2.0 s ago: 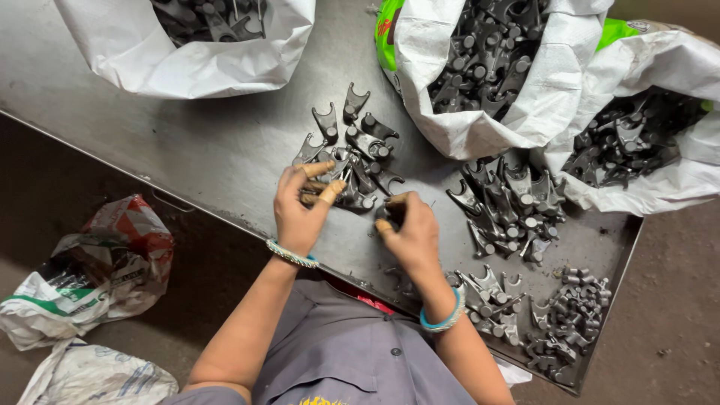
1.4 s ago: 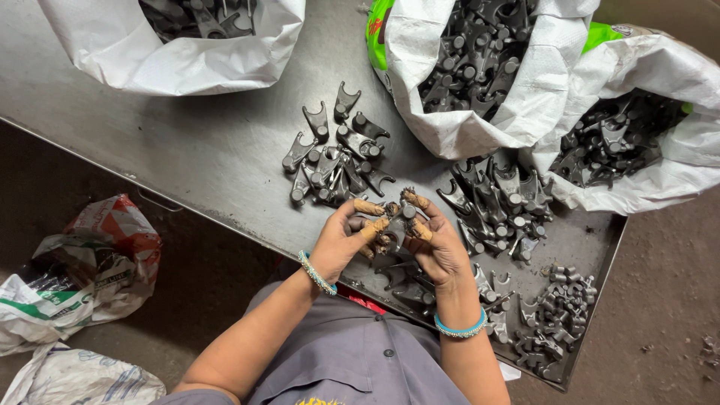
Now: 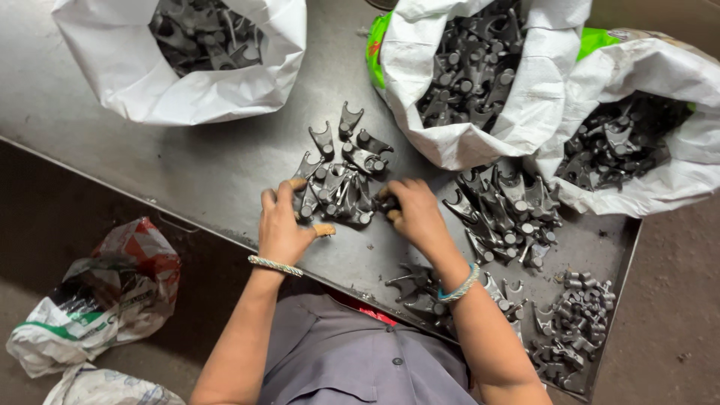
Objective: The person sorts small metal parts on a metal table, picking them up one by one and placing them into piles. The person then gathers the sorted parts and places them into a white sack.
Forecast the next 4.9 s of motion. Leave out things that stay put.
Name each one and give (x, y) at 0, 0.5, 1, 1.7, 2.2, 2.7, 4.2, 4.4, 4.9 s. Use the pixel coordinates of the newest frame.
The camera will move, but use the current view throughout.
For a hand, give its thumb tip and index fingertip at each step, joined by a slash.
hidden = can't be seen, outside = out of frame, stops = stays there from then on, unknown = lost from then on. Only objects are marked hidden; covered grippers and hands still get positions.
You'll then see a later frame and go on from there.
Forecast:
dark metal shift fork: (386, 204) (424, 225) (398, 225) (394, 232) hidden hidden hidden hidden hidden
dark metal shift fork: hidden hidden hidden hidden (377, 220) (401, 227) hidden hidden hidden
dark metal shift fork: hidden hidden hidden hidden hidden hidden (399, 193) (401, 202) (391, 222)
left hand: (331, 227)/(298, 180) (364, 208)/(352, 196) (376, 221)/(377, 223) (386, 234)/(378, 228) (311, 163)/(300, 146) (363, 196)/(357, 180) (262, 112)/(249, 93) (336, 150)/(331, 133) (369, 197)/(387, 195)
right hand: (392, 212)/(384, 190) (444, 237)/(449, 200) (422, 232)/(416, 222) (405, 246)/(403, 231) (372, 232)/(381, 218) (401, 242)/(425, 224) (397, 216)/(410, 202) (403, 219)/(416, 201) (413, 223)/(403, 216)

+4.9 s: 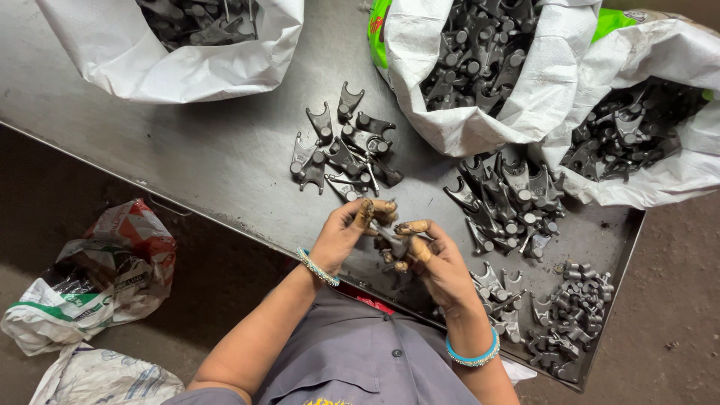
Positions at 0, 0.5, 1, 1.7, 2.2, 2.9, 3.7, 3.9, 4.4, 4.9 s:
dark metal shift fork: (388, 174) (388, 174) (312, 158) (285, 203) (290, 213) (237, 199) (405, 187) hidden hidden hidden
dark metal shift fork: hidden hidden hidden hidden hidden (264, 179) (264, 179) (264, 179) (295, 212) (320, 210)
dark metal shift fork: hidden hidden hidden (252, 165) (252, 165) (252, 165) (252, 165) (249, 170) (265, 185) (300, 192)
dark metal shift fork: hidden hidden hidden (243, 148) (243, 148) (243, 148) (230, 147) (235, 149) (244, 172) (270, 186)
left hand: (369, 212)/(388, 208) (362, 212)/(365, 215) (199, 116)/(209, 108) (324, 195)/(327, 194) (319, 212)/(324, 201) (285, 199)/(288, 186) (259, 202)/(243, 146) (264, 199)/(244, 146) (277, 213)/(263, 175) (307, 216)/(293, 187)
right hand: (413, 240)/(404, 231) (407, 223)/(391, 223) (344, 191)/(353, 147) (355, 233)/(357, 204) (362, 231)/(367, 211) (320, 234)/(341, 196) (428, 188)/(441, 186) (293, 211)/(298, 183) (309, 228)/(326, 209) (336, 224)/(355, 210)

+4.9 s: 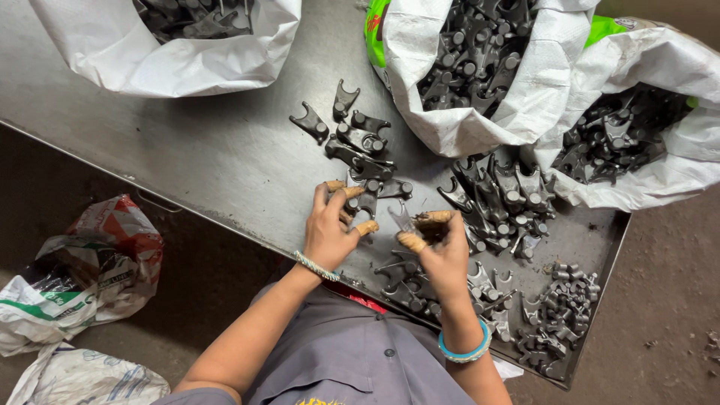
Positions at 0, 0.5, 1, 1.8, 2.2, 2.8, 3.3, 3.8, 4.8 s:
dark metal shift fork: (395, 189) (395, 189) (393, 187) (404, 215) (363, 209) hidden hidden hidden hidden
dark metal shift fork: (367, 199) (367, 198) (367, 198) hidden hidden (359, 196) (377, 211) (371, 204) hidden
dark metal shift fork: (352, 194) (359, 182) (359, 182) (359, 182) (359, 182) (334, 166) (348, 170) (341, 173) (331, 166)
left hand: (371, 226)/(356, 193) (399, 237)/(402, 216) (276, 123)/(256, 89) (378, 200)/(383, 181) (361, 199)/(353, 196) (333, 181)/(324, 157) (344, 188)/(349, 177) (342, 188)/(346, 197) (277, 120)/(263, 77)
right hand: (405, 235)/(424, 220) (436, 226)/(428, 221) (392, 204)/(402, 172) (420, 222)/(410, 209) (383, 220)/(389, 196) (371, 207)/(363, 172) (385, 223)/(397, 195) (400, 202)/(391, 200) (324, 195)/(331, 172)

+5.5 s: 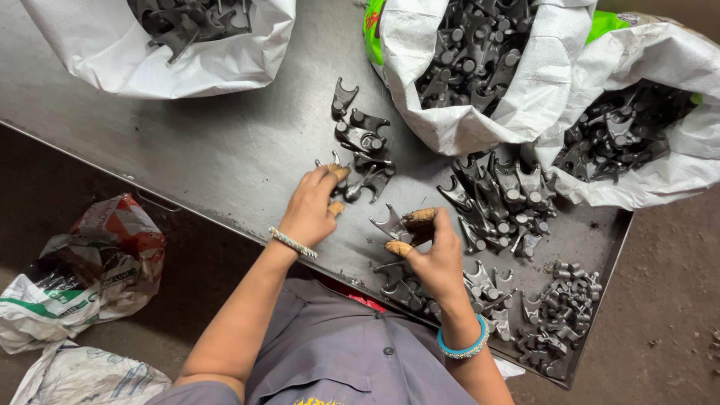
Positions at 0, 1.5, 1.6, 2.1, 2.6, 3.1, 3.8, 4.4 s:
dark metal shift fork: hidden (351, 197) (353, 199) (381, 218) (381, 220) (388, 223) (504, 187) hidden
dark metal shift fork: (334, 172) (330, 174) (329, 174) (342, 177) (349, 184) stops
dark metal shift fork: (343, 98) (343, 98) (343, 98) (343, 98) (343, 98) (343, 98) (343, 98) (348, 114)
left hand: (339, 206)/(344, 172) (324, 183)/(315, 157) (328, 191)/(321, 164) (343, 199)/(340, 177) (360, 213)/(364, 199) (362, 222)/(361, 216) (376, 225)/(378, 216) (374, 150)/(374, 129)
right hand: (389, 243)/(415, 224) (344, 218)/(346, 197) (348, 224)/(354, 207) (387, 240)/(404, 218) (405, 228)/(397, 217) (417, 225)/(398, 221) (489, 190)/(505, 181) (394, 206)/(384, 192)

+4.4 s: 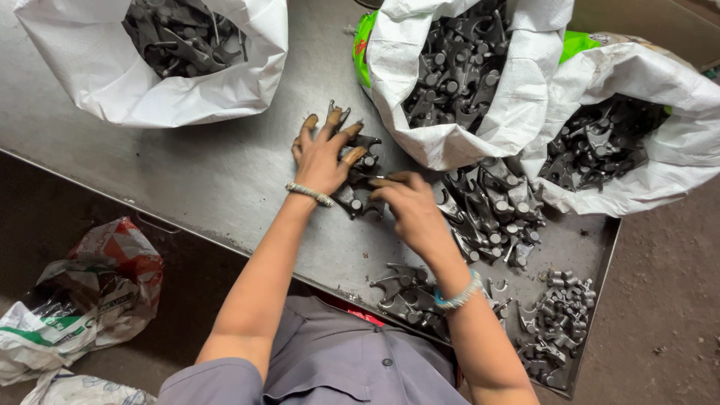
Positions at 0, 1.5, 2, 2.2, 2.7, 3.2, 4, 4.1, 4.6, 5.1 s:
dark metal shift fork: (375, 200) (397, 234) (319, 193) hidden hidden hidden hidden hidden hidden hidden
dark metal shift fork: (347, 199) (347, 199) (347, 199) (350, 211) (367, 234) (377, 227) (387, 221) (389, 221) (416, 211) hidden
dark metal shift fork: (336, 118) (324, 155) stops
left hand: (363, 149)/(363, 124) (374, 240)/(378, 218) (313, 185)/(309, 186) (249, 142)/(245, 128) (350, 208)/(355, 200) (362, 210)/(368, 211) (371, 220)/(366, 201) (370, 221)/(366, 201) (370, 210)/(361, 185) (348, 206)/(341, 153)
right hand: (390, 214)/(378, 197) (416, 235)/(410, 229) (373, 242)/(380, 224) (359, 236)/(362, 203) (379, 236)/(380, 221) (401, 228)/(390, 225) (392, 239)/(413, 206) (392, 239)/(412, 205) (418, 220)/(427, 202) (411, 201)/(411, 187)

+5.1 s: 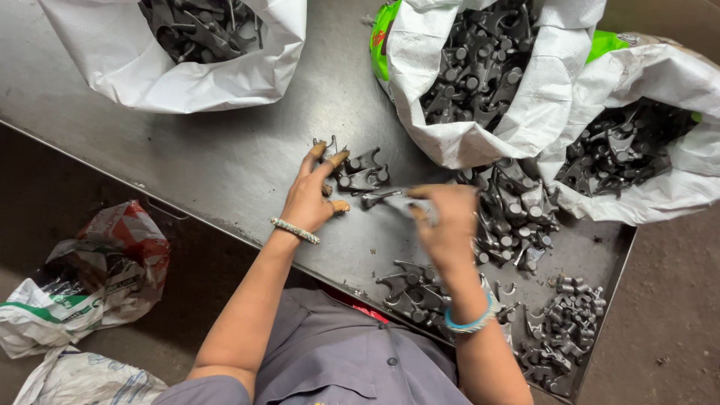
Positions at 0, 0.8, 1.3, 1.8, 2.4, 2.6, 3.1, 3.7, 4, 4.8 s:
dark metal shift fork: (378, 198) (377, 219) (410, 233) (400, 221) (391, 223) (312, 176) hidden hidden hidden hidden
dark metal shift fork: (360, 181) (360, 181) (360, 181) (360, 181) (360, 181) (360, 181) (379, 217) (400, 221) (415, 221) (426, 218)
dark metal shift fork: (327, 154) (331, 165) (342, 171) (342, 171) (342, 171) (342, 171) (348, 168) (362, 179) (371, 179) (375, 180)
left hand: (347, 210)/(342, 153) (351, 209)/(348, 169) (389, 249)/(384, 217) (375, 220)/(378, 217) (378, 226)/(377, 217) (320, 164)/(316, 161) (353, 192)/(345, 169) (368, 200)/(364, 182) (373, 198)/(372, 179) (400, 212)/(402, 208)
right hand: (413, 210)/(414, 195) (375, 233)/(373, 209) (429, 237)/(436, 209) (422, 227)/(411, 217) (404, 232)/(397, 223) (382, 229)/(385, 203) (370, 240)/(374, 219) (402, 235)/(418, 214) (412, 237)/(430, 215) (445, 226)/(430, 217)

